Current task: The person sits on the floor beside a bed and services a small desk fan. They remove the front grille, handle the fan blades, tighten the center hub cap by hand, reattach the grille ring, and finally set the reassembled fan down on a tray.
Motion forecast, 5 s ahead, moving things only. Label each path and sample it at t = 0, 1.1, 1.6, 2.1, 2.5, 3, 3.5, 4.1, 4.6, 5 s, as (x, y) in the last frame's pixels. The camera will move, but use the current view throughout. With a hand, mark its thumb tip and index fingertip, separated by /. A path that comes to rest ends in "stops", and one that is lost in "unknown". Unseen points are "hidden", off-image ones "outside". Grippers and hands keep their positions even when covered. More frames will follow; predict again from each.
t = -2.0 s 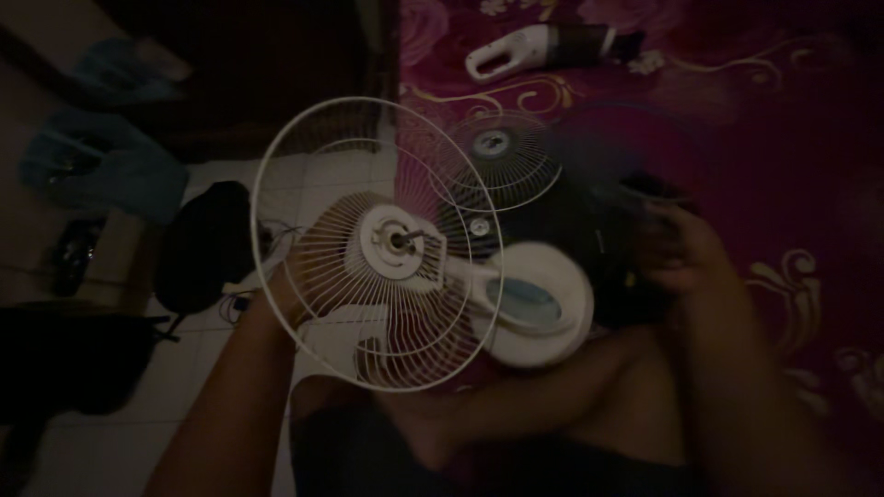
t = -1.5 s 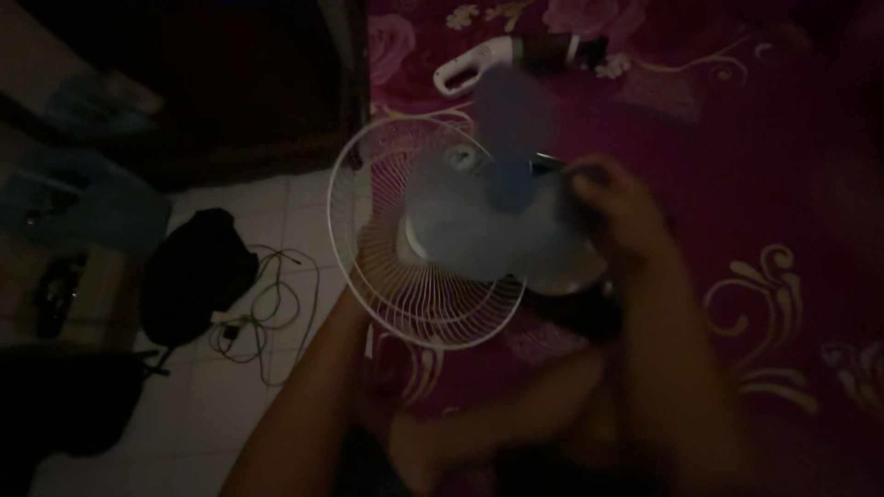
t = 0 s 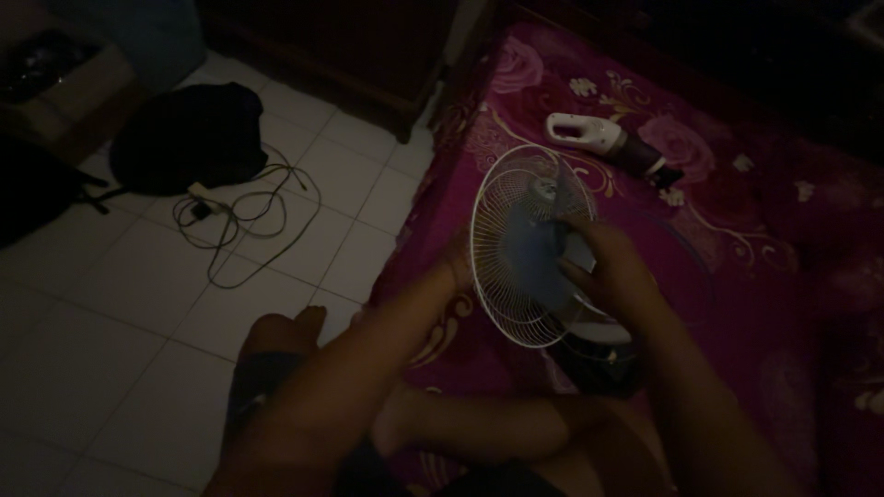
white desk fan body with rear grille: (518, 255) (519, 257) (557, 254) (569, 258) (573, 260) (531, 264) (573, 276) (614, 303) (628, 306) (626, 296)
blue three-blade fan propeller: (550, 242) (549, 261) (602, 226) (618, 236) (615, 245) (558, 264) (599, 272) (660, 303) (687, 309) (741, 324)
left hand: (507, 234)/(520, 238) (512, 243)/(526, 234) (543, 274)/(536, 226) (556, 275)/(548, 232) (558, 275)/(552, 231) (533, 264)/(527, 225) (564, 293)/(554, 235) (597, 335)/(606, 254) (610, 339)/(629, 263) (616, 330)/(616, 257)
right hand: (561, 265)/(560, 217) (571, 280)/(570, 237) (597, 258)/(598, 241) (612, 264)/(622, 241) (615, 269)/(628, 242) (575, 271)/(572, 240) (610, 301)/(610, 253) (662, 333)/(661, 305) (677, 325)/(678, 293) (752, 334)/(760, 314)

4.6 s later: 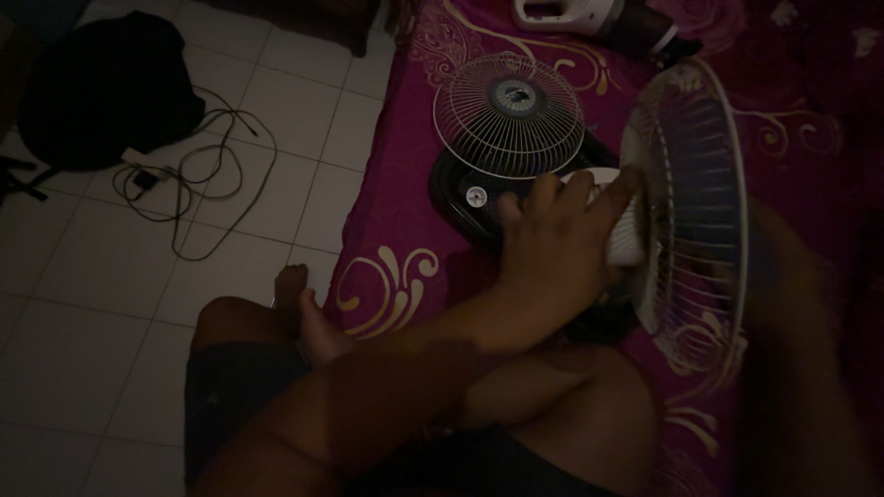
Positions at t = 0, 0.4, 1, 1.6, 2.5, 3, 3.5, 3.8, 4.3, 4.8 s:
white desk fan body with rear grille: (635, 232) (633, 219) (614, 241) (634, 248) (638, 246) (622, 245) (632, 250) (631, 255) (609, 259) (614, 264)
blue three-blade fan propeller: (711, 221) (779, 228) (710, 236) (723, 245) (712, 234) (680, 228) (701, 240) (699, 248) (665, 270) (681, 273)
left hand: (613, 274)/(636, 176) (621, 262)/(619, 169) (601, 283)/(603, 181) (616, 290)/(627, 196) (609, 257)/(633, 193) (591, 255)/(615, 196) (616, 288)/(630, 205) (615, 298)/(621, 222) (590, 305)/(602, 217) (584, 307)/(610, 224)
right hand: (699, 243)/(701, 200) (792, 239)/(804, 213) (735, 258)/(736, 237) (743, 267)/(728, 264) (707, 269)/(702, 260) (692, 273)/(688, 258) (681, 290)/(680, 270) (680, 298)/(681, 276) (676, 281)/(674, 256) (662, 303)/(662, 244)

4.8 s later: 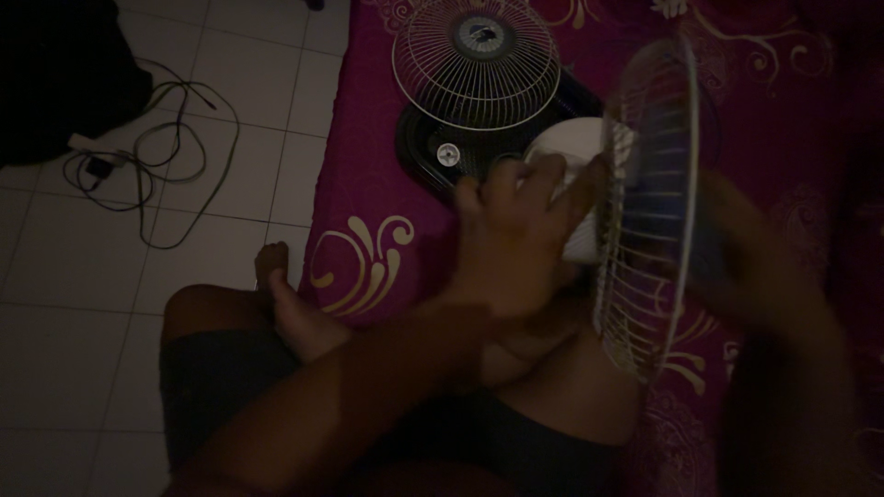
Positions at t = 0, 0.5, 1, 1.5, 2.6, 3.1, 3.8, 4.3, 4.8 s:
white desk fan body with rear grille: (604, 217) (623, 216) (634, 218) (631, 202) (595, 185) (597, 186) (581, 191) (543, 140) (612, 122)
blue three-blade fan propeller: (677, 221) (710, 210) (723, 200) (720, 175) (619, 163) (610, 159) (615, 167) (604, 150) (675, 116)
left hand: (573, 266)/(597, 171) (587, 251)/(622, 171) (601, 219)/(640, 160) (607, 245)/(620, 147) (603, 236)/(572, 140) (594, 241)/(563, 142) (591, 238)/(563, 136) (534, 179)/(524, 88) (590, 144)/(615, 30)
right hand: (656, 255)/(656, 190) (693, 249)/(690, 189) (713, 230)/(713, 180) (723, 220)/(720, 178) (654, 160)/(649, 144) (647, 163)/(635, 138) (650, 176)/(640, 157) (657, 144)/(676, 125) (470, 225)/(471, 198)

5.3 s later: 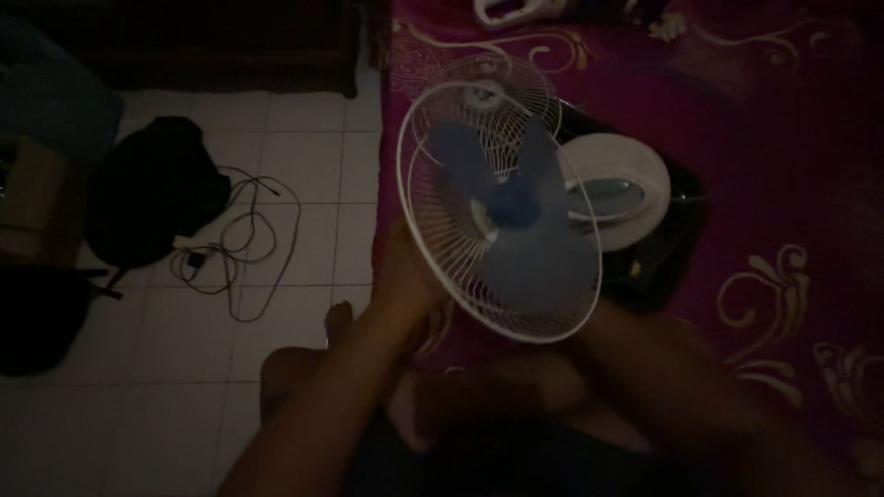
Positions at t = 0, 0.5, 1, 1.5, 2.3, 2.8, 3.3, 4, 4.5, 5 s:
white desk fan body with rear grille: (504, 214) (495, 238) (515, 236) (508, 240) (474, 248) stops
blue three-blade fan propeller: (512, 206) (497, 231) (522, 227) (515, 230) (459, 245) (455, 245) stops
small white hub cap: hidden (620, 246) (546, 218) (531, 223) (473, 240) (466, 238) (463, 233) (464, 231) (460, 231) (470, 231)
left hand: (479, 244)/(468, 238) (467, 268)/(461, 254) (492, 270)/(480, 250) (489, 266)/(478, 257) (450, 271)/(447, 256) (449, 273)/(445, 256) (446, 278)/(441, 259) (446, 276)/(441, 254) (446, 279)/(440, 255) (442, 286)/(434, 259)
right hand: (478, 276)/(478, 239) (614, 268)/(600, 224) (547, 241)/(546, 201) (537, 247)/(534, 210) (483, 260)/(475, 233) (480, 268)/(474, 231) (470, 259)/(472, 226) (474, 260)/(477, 214) (470, 262)/(479, 227) (472, 260)/(487, 230)

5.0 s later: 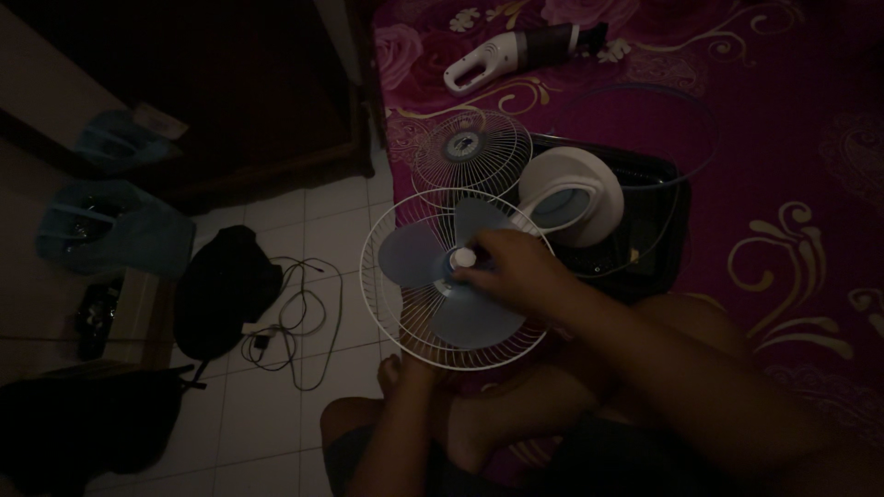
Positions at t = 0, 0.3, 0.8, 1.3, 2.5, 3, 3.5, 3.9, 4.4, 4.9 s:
white desk fan body with rear grille: (466, 272) (467, 272) (467, 272) (467, 272) (453, 246) (453, 256) (449, 271) stops
blue three-blade fan propeller: (454, 266) (456, 268) (456, 268) (457, 267) (438, 244) (439, 254) (431, 276) (433, 288) stops
small white hub cap: (464, 258) (464, 258) (464, 260) (467, 257) (442, 237) (443, 248) (429, 272) (424, 286) (437, 280) (436, 275)
left hand: (450, 308)/(441, 289) (452, 297)/(443, 276) (452, 286)/(441, 265) (450, 296)/(438, 273) (427, 241)/(425, 219) (437, 261)/(433, 238) (439, 278)/(433, 254) (374, 317)/(377, 302) (427, 311)/(375, 295) (422, 305)/(374, 292)
right hand: (461, 278)/(471, 252) (462, 270)/(463, 252) (465, 277)/(457, 244) (463, 274)/(468, 249) (447, 252)/(436, 225) (448, 264)/(447, 243) (438, 283)/(426, 268) (439, 298)/(420, 280) (453, 290)/(443, 271) (450, 285)/(447, 265)

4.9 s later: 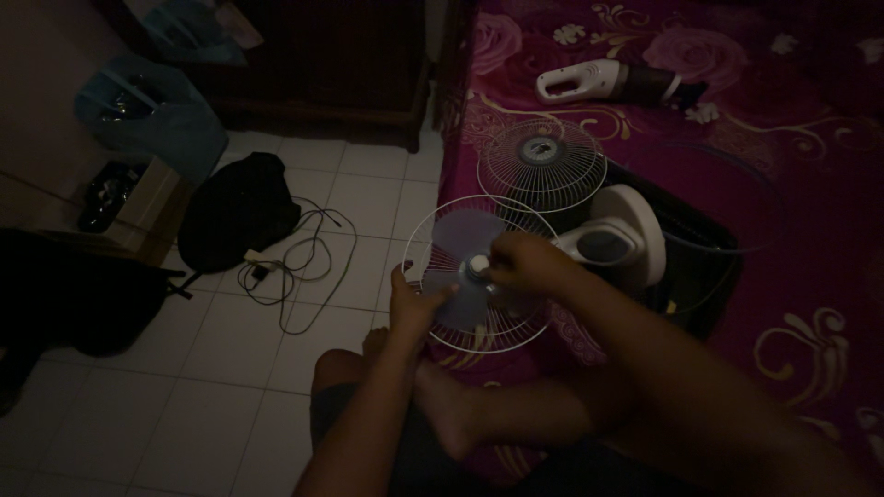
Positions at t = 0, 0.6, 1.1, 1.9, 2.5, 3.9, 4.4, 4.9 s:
left hand: (457, 287)/(410, 261) (458, 290)/(434, 250) stops
right hand: (489, 278)/(490, 259) (480, 280)/(474, 253) (484, 278)/(496, 261) (488, 280)/(485, 261) (483, 282)/(479, 267) (480, 279)/(480, 259) (480, 283)/(473, 262) (482, 283)/(473, 247)

